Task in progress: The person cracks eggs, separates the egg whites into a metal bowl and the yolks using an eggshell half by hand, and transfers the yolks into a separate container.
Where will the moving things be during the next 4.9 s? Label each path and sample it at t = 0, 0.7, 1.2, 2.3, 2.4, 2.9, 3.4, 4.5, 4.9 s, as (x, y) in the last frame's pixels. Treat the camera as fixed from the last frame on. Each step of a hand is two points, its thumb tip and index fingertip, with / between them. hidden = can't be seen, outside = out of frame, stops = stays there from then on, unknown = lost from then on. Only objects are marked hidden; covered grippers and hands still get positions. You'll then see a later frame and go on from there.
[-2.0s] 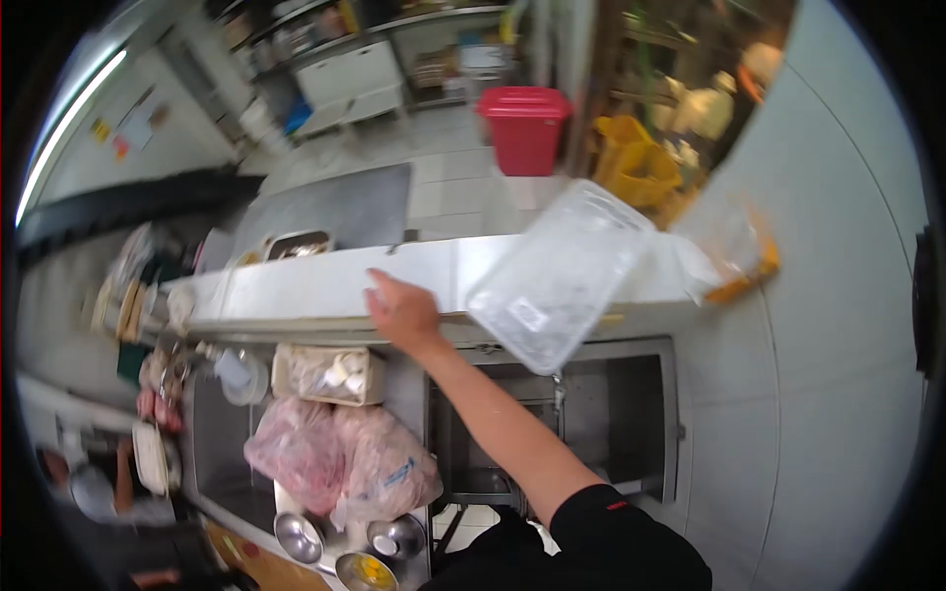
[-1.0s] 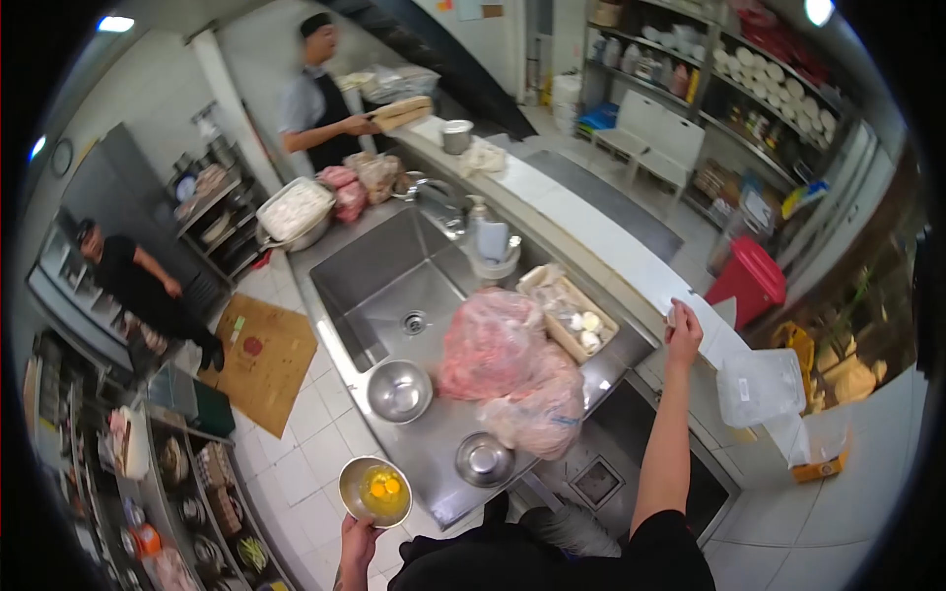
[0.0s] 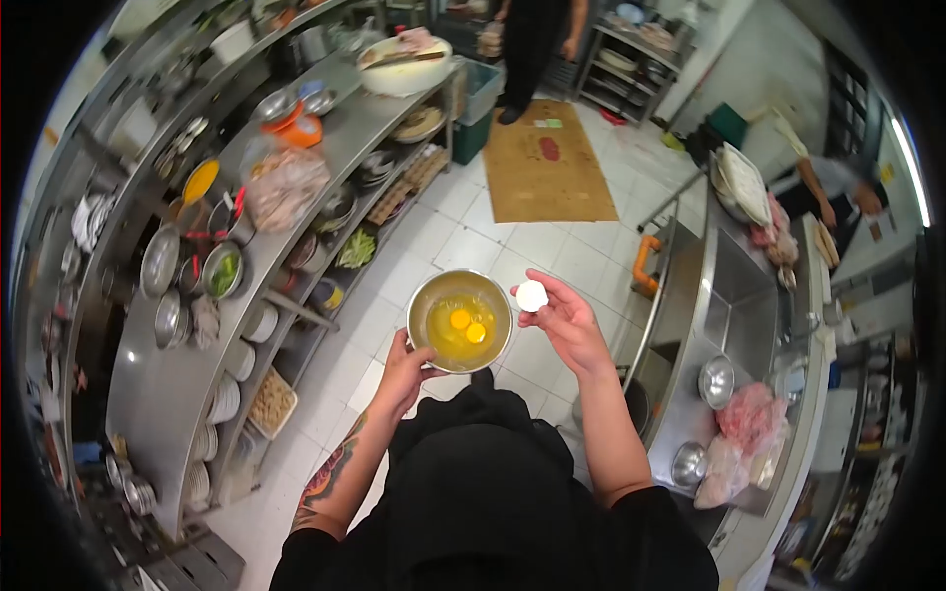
metal bowl of egg whites: (460, 321) (320, 249) (270, 244) (224, 215) (226, 211) (221, 219) (199, 238) (215, 193) (210, 197)
white eggshell half: (531, 295) (328, 215) (267, 224) (232, 203) (236, 199) (231, 213) (189, 218) hidden hidden
left hand: (435, 347)/(425, 324) (308, 275)/(299, 271) (260, 270)/(253, 266) (220, 235)/(210, 236) (222, 231)/(212, 232) (215, 238)/(207, 240) (194, 257)/(190, 258) (215, 206)/(207, 216) (209, 210)/(202, 219)
right hand: (542, 303)/(531, 271) (339, 221)/(319, 205) (277, 228)/(260, 217) (241, 198)/(224, 201) (244, 195)/(228, 198) (239, 210)/(225, 213) (194, 221)/(185, 213) (205, 166)/(203, 163) (203, 158)/(201, 152)

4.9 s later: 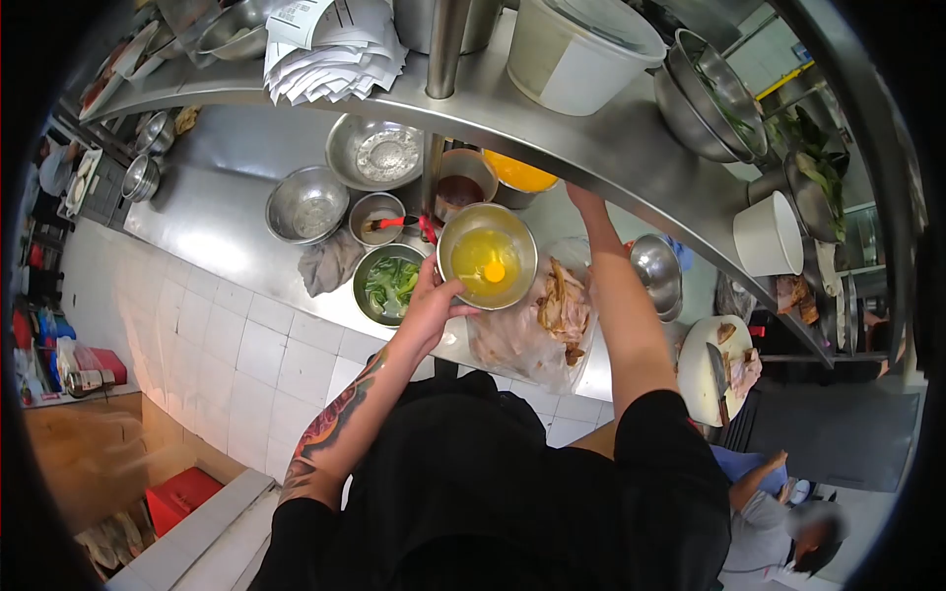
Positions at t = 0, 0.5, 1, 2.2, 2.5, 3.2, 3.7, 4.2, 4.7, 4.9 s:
metal bowl of egg whites: (486, 257) (479, 260) (471, 272) (470, 270) (493, 253) (487, 242) (466, 251) (468, 269) (466, 295) (472, 308)
white eggshell half: hidden (501, 261) (491, 278) (490, 268) (512, 217) hidden hidden (516, 230) (495, 296) (504, 318)
left hand: (462, 279)/(451, 247) (456, 283)/(443, 246) (445, 298)/(434, 256) (443, 295)/(434, 256) (468, 273)/(456, 238) (467, 267)/(453, 233) (445, 279)/(432, 246) (441, 292)/(434, 256) (433, 314)/(437, 280) (436, 322)/(444, 289)
right hand: (559, 156)/(568, 146) (512, 276)/(508, 244) (501, 290)/(492, 262) (495, 285)/(494, 249) (518, 228)/(519, 200) (513, 116)/(522, 113) (500, 111)/(510, 108) (522, 239)/(529, 211) (497, 315)/(502, 281) (503, 339)/(505, 308)

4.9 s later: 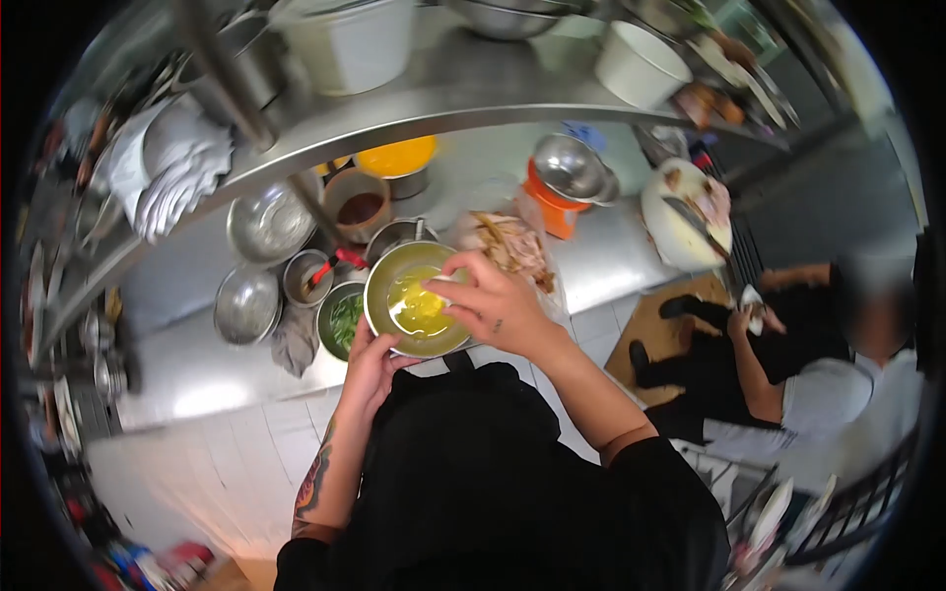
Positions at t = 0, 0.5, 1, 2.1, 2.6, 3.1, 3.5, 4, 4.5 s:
metal bowl of egg whites: (420, 298) (478, 350) (573, 314) (612, 333) (553, 397) (539, 423) (547, 416) (543, 413) (543, 482)
white eggshell half: (440, 290) (513, 373) (679, 297) (629, 325) (602, 322) hidden hidden hidden hidden
white egg: hidden hidden hidden hidden hidden hidden hidden (612, 282) (555, 389)
left hand: (396, 330)/(388, 298) (451, 373)/(452, 340) (565, 328)/(564, 307) (605, 353)/(589, 332) (546, 418)/(531, 403) (543, 435)/(527, 430) (551, 429)/(539, 424) (548, 431)/(533, 425) (556, 504)/(534, 498)
right hand: (453, 307)/(434, 280) (509, 392)/(521, 356) (684, 305)/(679, 290) (624, 318)/(621, 315) (594, 309)/(595, 313) (609, 264)/(614, 261) (607, 269)/(612, 265) (609, 276)/(610, 277) (556, 386)/(555, 383)

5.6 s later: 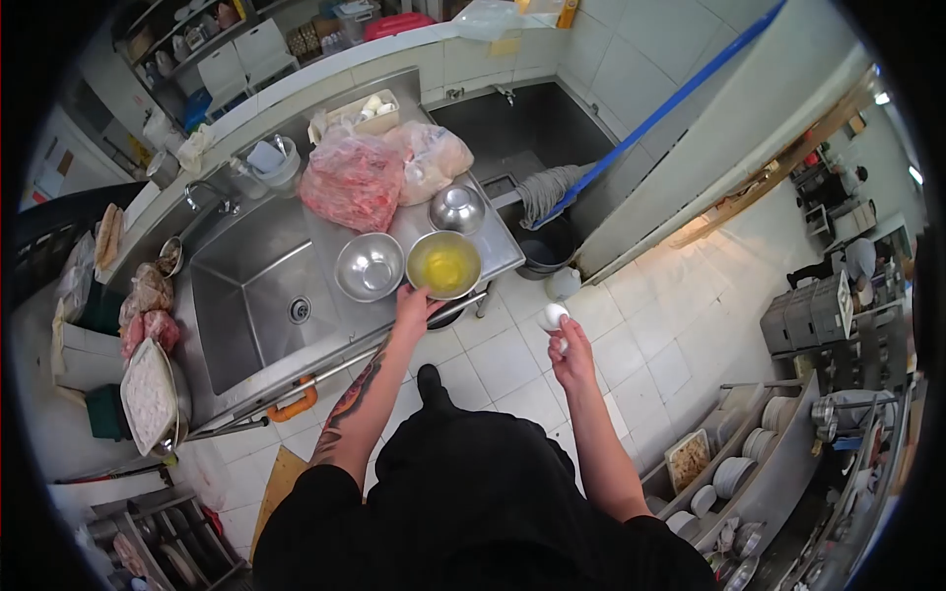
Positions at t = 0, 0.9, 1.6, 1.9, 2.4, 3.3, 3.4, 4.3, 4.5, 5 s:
white egg: (554, 316) (373, 254) (405, 259) (520, 252) (508, 258) (434, 249) stops
white egg: (562, 344) (377, 273) (389, 290) (398, 282) (365, 306) (343, 324) (341, 324) (338, 317) stops
left hand: (431, 283)/(421, 277) (358, 243)/(369, 236) (402, 252)/(408, 259) (403, 245)/(417, 249) (363, 270)/(374, 270) (332, 290)/(346, 286) (328, 291)/(343, 287) (318, 284)/(337, 278) (318, 284)/(337, 277) (314, 282)/(332, 271)
right hand: (566, 314)/(564, 317) (360, 133)/(361, 131) (405, 267)/(399, 242) (507, 255)/(516, 240) (506, 260)/(511, 242) (431, 254)/(435, 240) (430, 254)/(435, 240) (428, 253)/(438, 240) (427, 253)/(438, 240) (424, 249)/(433, 232)

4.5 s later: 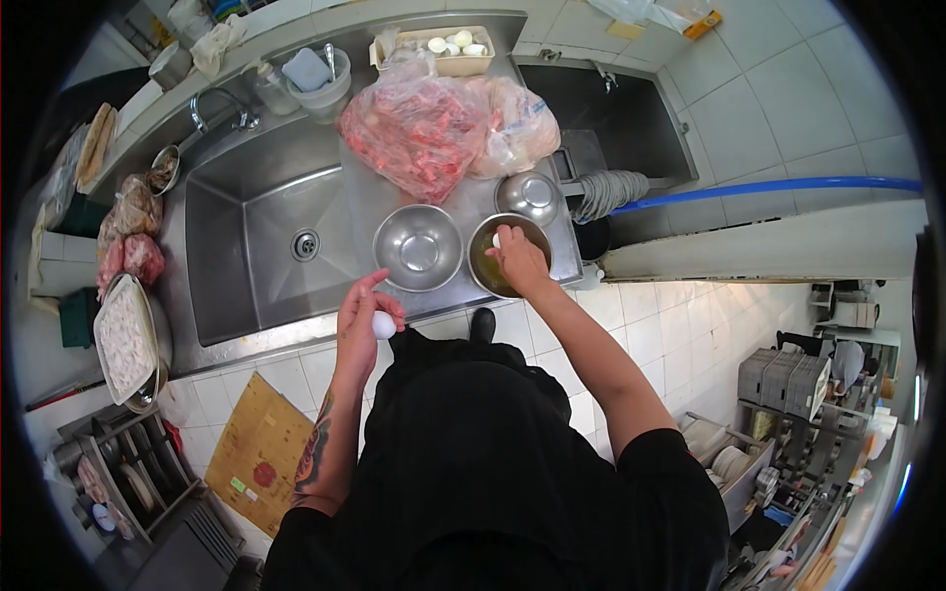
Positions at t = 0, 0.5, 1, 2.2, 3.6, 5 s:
white egg: (498, 241) (495, 237) (517, 212) hidden hidden hidden
white egg: (383, 325) (378, 327) (377, 331) (497, 239) (508, 246) (496, 239)
left hand: (364, 280)/(387, 269) (360, 279)/(382, 261) (358, 283)/(381, 265) (470, 198)/(499, 205) (413, 275)/(433, 269) (371, 283)/(388, 262)
right hand: (488, 246)/(503, 234) (488, 243)/(502, 225) (509, 219)/(523, 198) (503, 257)/(504, 223) (504, 250)/(512, 232) (491, 246)/(501, 225)

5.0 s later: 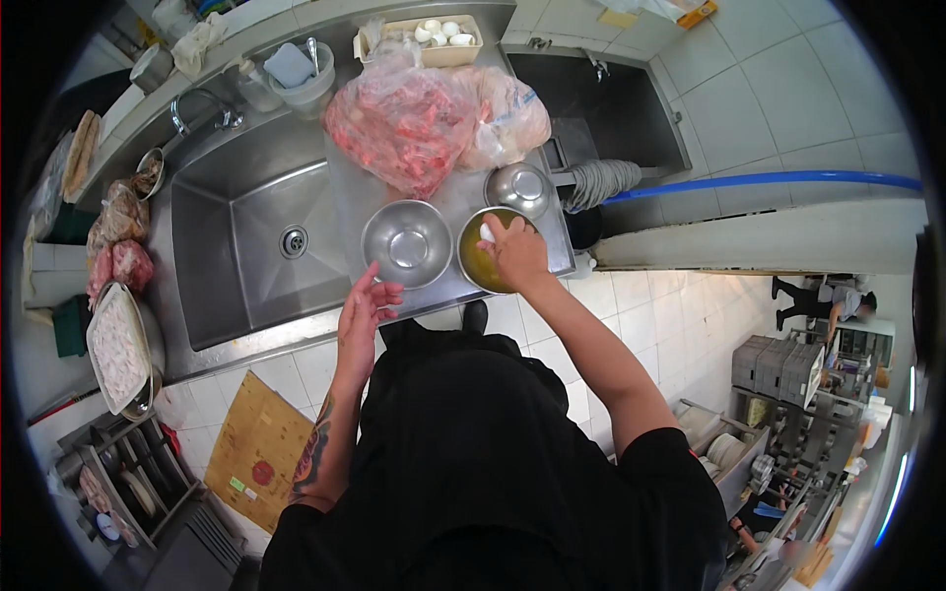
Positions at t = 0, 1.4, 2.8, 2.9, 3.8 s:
metal bowl of egg whites: (500, 250) (500, 250) (571, 298) (601, 328) (691, 518)
white egg: (486, 233) (541, 218) (648, 430) (652, 449) (687, 544)
left hand: (359, 285)/(376, 261) (517, 175)/(518, 155) (551, 320)/(552, 295) (579, 346)/(582, 320) (685, 509)/(689, 500)
right hand: (481, 240)/(491, 219) (562, 201)/(525, 207) (649, 438)/(652, 417) (653, 458)/(659, 437) (686, 543)/(690, 546)

